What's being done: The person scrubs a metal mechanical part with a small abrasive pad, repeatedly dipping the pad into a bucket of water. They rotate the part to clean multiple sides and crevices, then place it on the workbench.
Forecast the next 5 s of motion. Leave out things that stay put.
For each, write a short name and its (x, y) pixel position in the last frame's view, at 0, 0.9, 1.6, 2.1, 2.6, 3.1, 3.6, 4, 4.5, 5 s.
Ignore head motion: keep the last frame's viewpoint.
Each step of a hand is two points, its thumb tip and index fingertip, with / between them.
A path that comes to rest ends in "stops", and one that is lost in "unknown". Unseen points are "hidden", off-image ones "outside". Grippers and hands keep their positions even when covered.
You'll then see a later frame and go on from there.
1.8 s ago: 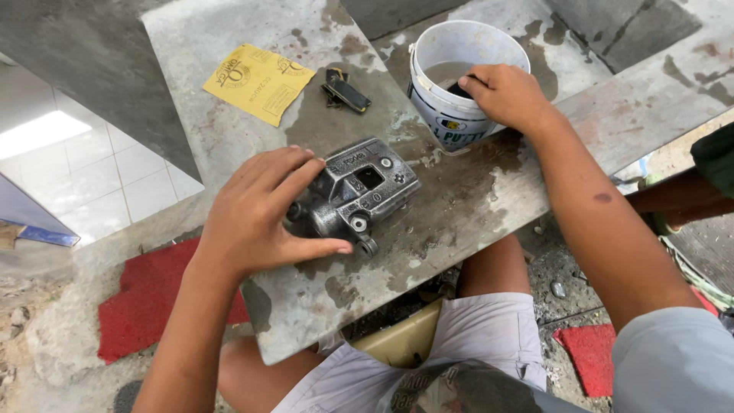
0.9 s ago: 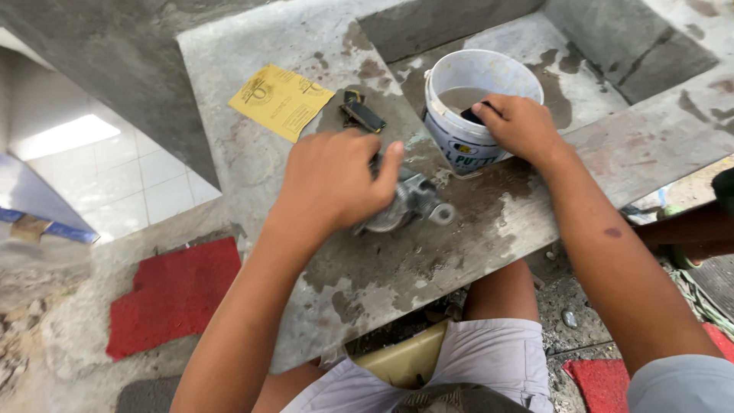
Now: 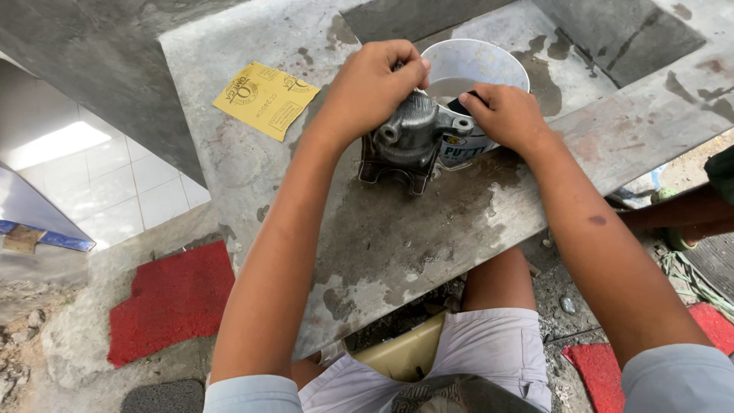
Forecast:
metal brake caliper: (407, 138) (405, 143) (397, 186) (380, 207) (374, 215) (365, 217) (371, 219) (393, 231) (389, 235) (386, 235)
left hand: (425, 65)/(421, 84) (451, 113)/(415, 109) (397, 223)/(395, 163) (377, 248)/(381, 189) (378, 276)/(370, 214) (371, 268)/(309, 191) (382, 270)/(322, 195) (392, 292)/(347, 208) (395, 291)/(290, 220) (342, 250)/(344, 227)

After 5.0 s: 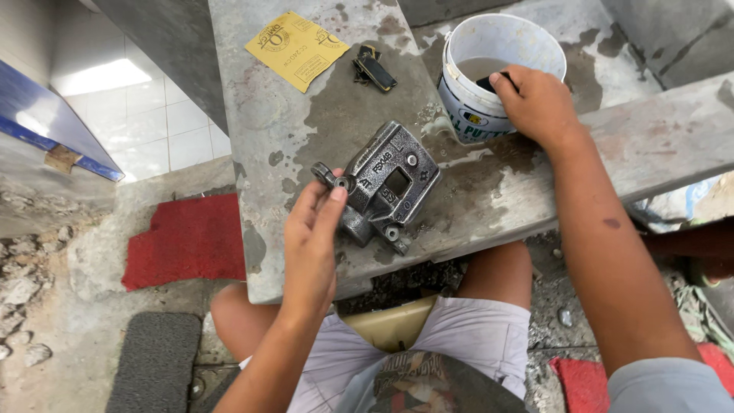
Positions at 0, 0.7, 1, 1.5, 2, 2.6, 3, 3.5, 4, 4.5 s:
metal brake caliper: (382, 186) (386, 175) (391, 171) (408, 173) (431, 179) (429, 196) (417, 203) (369, 180) (360, 179) (386, 189)
black abrasive pad: (490, 83) (489, 85) (488, 84) (488, 84) (492, 84) (492, 83) (490, 84) (486, 83) (466, 66) (437, 40)
left hand: (337, 192)/(345, 175) (351, 132)/(342, 156) (363, 107)/(345, 134) (417, 88)/(396, 108) (480, 84)/(446, 112) (434, 123)/(388, 141) (400, 139)/(376, 155) (340, 127)/(326, 140) (331, 123)/(324, 132) (405, 140)/(389, 132)
right hand: (496, 78)/(502, 86) (495, 79)/(502, 89) (495, 79)/(498, 84) (495, 80)/(502, 88) (495, 81)/(503, 90) (496, 79)/(500, 83) (495, 79)/(500, 85) (489, 83)/(494, 88) (468, 107)/(467, 102) (431, 27)/(423, 17)

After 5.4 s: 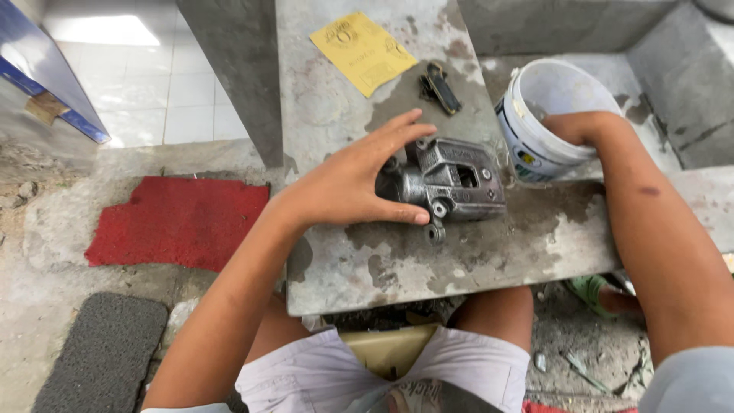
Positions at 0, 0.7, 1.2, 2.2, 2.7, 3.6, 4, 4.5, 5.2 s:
metal brake caliper: (445, 181) (446, 198) (456, 193) (485, 205) (475, 195) (479, 196) (472, 196) stops
black abrasive pad: hidden hidden hidden (624, 210) (584, 203) (540, 177) (537, 183) (559, 168) (550, 180)
left hand: (424, 223)/(429, 129) (457, 241)/(413, 132) (464, 243)/(437, 144) (468, 186)/(434, 143) (488, 127)/(481, 122) (489, 128)/(476, 117) (476, 127)/(461, 125) (476, 128)/(460, 131) (474, 129)/(465, 126)
right hand: (533, 155)/(527, 151) (476, 196)/(456, 177) (506, 196)/(490, 166) (647, 209)/(644, 195) (567, 209)/(576, 193) (509, 188)/(543, 161) (508, 188)/(522, 176) (564, 149)/(545, 148) (556, 176)/(580, 180)

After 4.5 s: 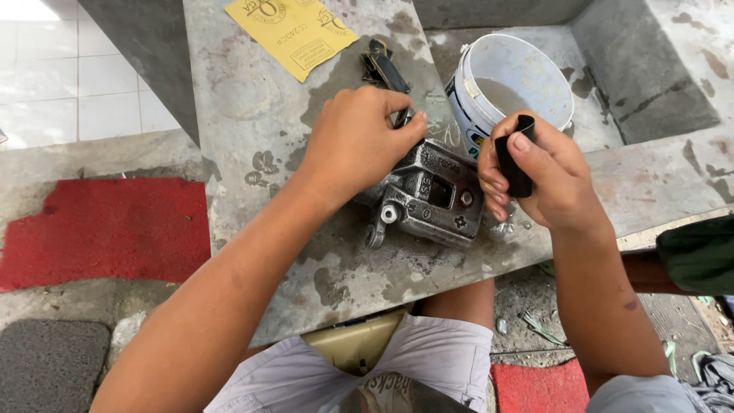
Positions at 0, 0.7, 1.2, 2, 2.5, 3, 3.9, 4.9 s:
black abrasive pad: (516, 161) (508, 176) (493, 172) (486, 185) (479, 183) (471, 184) (475, 187) (480, 191)
right hand: (521, 140)/(500, 138) (514, 173)/(540, 175) (502, 163)/(487, 134) (454, 184)/(470, 173) (445, 184)/(463, 171) (444, 180)/(462, 172) (445, 181)/(466, 177) (448, 177)/(473, 172)

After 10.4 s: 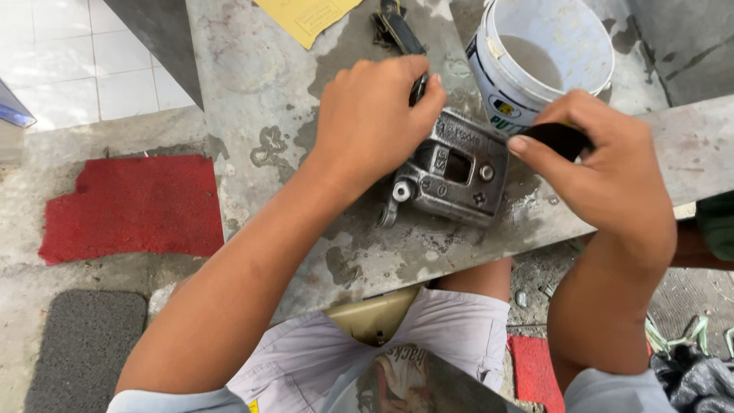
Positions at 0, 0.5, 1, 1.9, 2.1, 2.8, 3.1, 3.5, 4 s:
left hand: (436, 78)/(419, 91) (436, 85)/(419, 84) (430, 89)/(410, 91) (429, 87)/(412, 89) (418, 90)/(414, 81) (418, 94)/(412, 83) (418, 91)/(418, 78) (420, 88)/(423, 70) (428, 81)/(432, 65)
right hand: (518, 151)/(541, 140) (562, 125)/(565, 129) (549, 131)/(554, 132) (544, 131)/(548, 130) stops

